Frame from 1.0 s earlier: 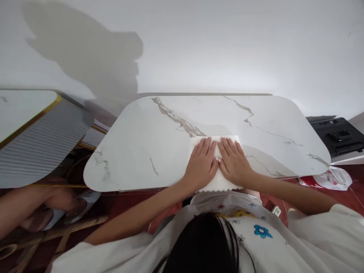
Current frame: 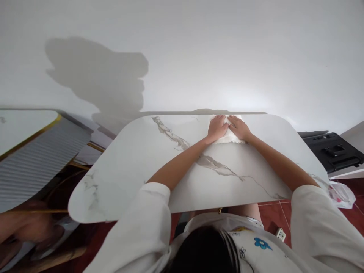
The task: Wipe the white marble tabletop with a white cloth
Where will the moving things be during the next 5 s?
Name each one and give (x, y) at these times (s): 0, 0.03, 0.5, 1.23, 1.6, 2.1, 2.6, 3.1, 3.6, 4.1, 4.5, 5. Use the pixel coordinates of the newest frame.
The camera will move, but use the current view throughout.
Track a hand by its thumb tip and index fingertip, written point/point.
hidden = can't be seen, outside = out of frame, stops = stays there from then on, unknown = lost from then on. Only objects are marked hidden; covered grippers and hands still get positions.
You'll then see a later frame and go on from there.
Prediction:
white cloth with scalloped edge: (226, 128) (227, 126) (225, 118) (232, 194) (241, 193) (238, 130) (233, 120) (236, 187) (235, 187) (243, 128) (243, 124) (248, 190)
left hand: (226, 123)/(227, 118) (226, 121)/(227, 116) (226, 115)/(227, 113) (231, 187)/(229, 167) (243, 189)/(241, 166) (236, 124)/(239, 121) (234, 116)/(233, 113) (236, 182)/(236, 163) (238, 183)/(238, 163) (244, 127)/(244, 119) (244, 123)/(243, 115) (247, 190)/(249, 168)
right hand: (230, 125)/(227, 117) (230, 123)/(227, 116) (230, 115)/(227, 111) (234, 187)/(228, 168) (247, 184)/(243, 165) (242, 127)/(239, 119) (239, 117)/(237, 111) (241, 180)/(237, 161) (239, 180)/(236, 158) (247, 126)/(245, 118) (247, 121)/(245, 114) (251, 185)/(246, 163)

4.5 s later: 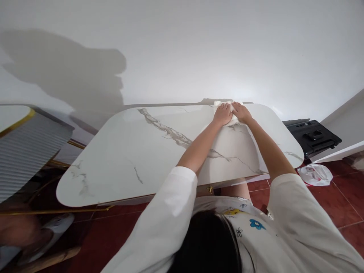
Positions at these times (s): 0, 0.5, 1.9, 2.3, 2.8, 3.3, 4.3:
white cloth with scalloped edge: (230, 113) (233, 169) (237, 111) (245, 147) (254, 171) (248, 121) (258, 151)
left hand: (230, 112)/(230, 105) (233, 168)/(234, 150) (238, 108)/(237, 103) (247, 142)/(245, 128) (259, 176)/(255, 150) (254, 117)/(250, 110) (265, 152)/(262, 136)
right hand: (234, 110)/(232, 103) (235, 164)/(231, 146) (241, 108)/(239, 102) (248, 137)/(244, 126) (257, 164)/(253, 146) (253, 115)/(249, 109) (265, 143)/(260, 132)

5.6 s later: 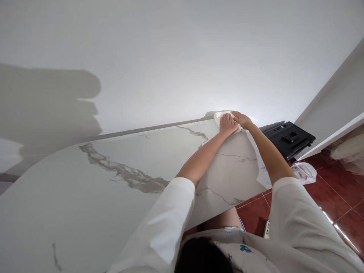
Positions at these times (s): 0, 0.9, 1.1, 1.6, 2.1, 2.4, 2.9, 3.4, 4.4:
white cloth with scalloped edge: (230, 121) (250, 185) (216, 199) outside outside (55, 170) (57, 167) outside (45, 181)
left hand: (235, 121)/(229, 114) (254, 193)/(250, 169) (217, 208)/(216, 179) outside/(45, 243) outside (36, 166)/(58, 153) (40, 165)/(64, 151) outside (31, 177)/(55, 160)
right hand: (233, 118)/(231, 112) (254, 180)/(249, 163) (216, 202)/(217, 173) outside/(47, 242) outside (38, 170)/(54, 155) (40, 168)/(60, 151) outside (29, 179)/(49, 160)

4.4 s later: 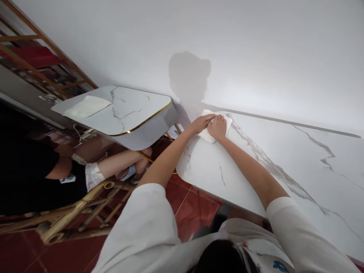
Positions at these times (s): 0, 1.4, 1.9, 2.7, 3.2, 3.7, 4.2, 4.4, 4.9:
white cloth with scalloped edge: (212, 126) (187, 172) (213, 151) (228, 117) (217, 135) (203, 170) (220, 143) (232, 129) (236, 118)
left hand: (211, 121)/(217, 117) (183, 167)/(192, 153) (209, 145)/(217, 136) (226, 113)/(233, 109) (215, 132)/(221, 124) (200, 164)/(207, 151) (218, 137)/(222, 128) (231, 122)/(233, 117) (235, 112)/(239, 109)
right hand: (212, 122)/(217, 115) (186, 170)/(191, 152) (212, 147)/(216, 136) (228, 114)/(232, 108) (216, 134)/(221, 124) (200, 169)/(207, 152) (221, 140)/(225, 128) (233, 126)/(238, 117) (237, 114)/(240, 110)

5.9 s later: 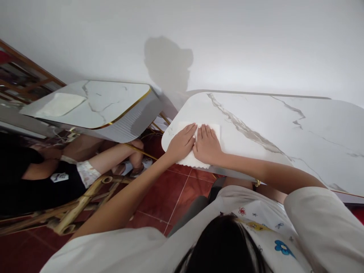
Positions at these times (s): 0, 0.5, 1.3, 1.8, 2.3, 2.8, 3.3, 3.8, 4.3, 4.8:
white cloth with scalloped edge: (196, 144) (218, 136) (226, 97) (223, 111) (216, 153) (228, 126) (236, 98) (236, 98) (233, 121) (242, 153)
left hand: (195, 136)/(200, 126) (216, 130)/(220, 120) (225, 91)/(228, 89) (220, 104)/(224, 100) (212, 144)/(216, 133) (225, 120)/(229, 113) (235, 94)/(238, 90) (236, 92)/(239, 91) (232, 115)/(234, 108) (240, 148)/(243, 133)
right hand: (195, 142)/(200, 127) (219, 134)/(221, 121) (226, 93)/(228, 90) (223, 108)/(225, 100) (215, 150)/(217, 135) (229, 123)/(228, 114) (239, 95)/(237, 92) (239, 94)/(238, 91) (235, 118)/(235, 109) (246, 150)/(243, 135)

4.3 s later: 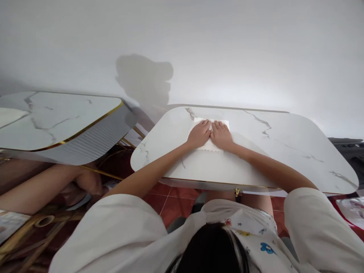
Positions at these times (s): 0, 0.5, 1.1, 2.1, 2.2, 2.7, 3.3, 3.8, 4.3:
white cloth with scalloped edge: (211, 134) (219, 165) (224, 124) (224, 124) (222, 131) (228, 166) (237, 134) (235, 115) (236, 121)
left hand: (209, 129)/(211, 122) (217, 160)/(220, 145) (223, 119)/(226, 114) (222, 119)/(225, 117) (221, 126)/(224, 123) (227, 160)/(231, 146) (236, 129)/(240, 125) (235, 110)/(238, 109) (236, 116)/(239, 114)
right hand: (212, 131)/(212, 123) (222, 161)/(219, 147) (228, 122)/(225, 115) (225, 121)/(225, 114) (224, 129)/(223, 120) (232, 162)/(225, 146) (239, 131)/(236, 122) (239, 111)/(236, 107) (239, 118)/(237, 111)

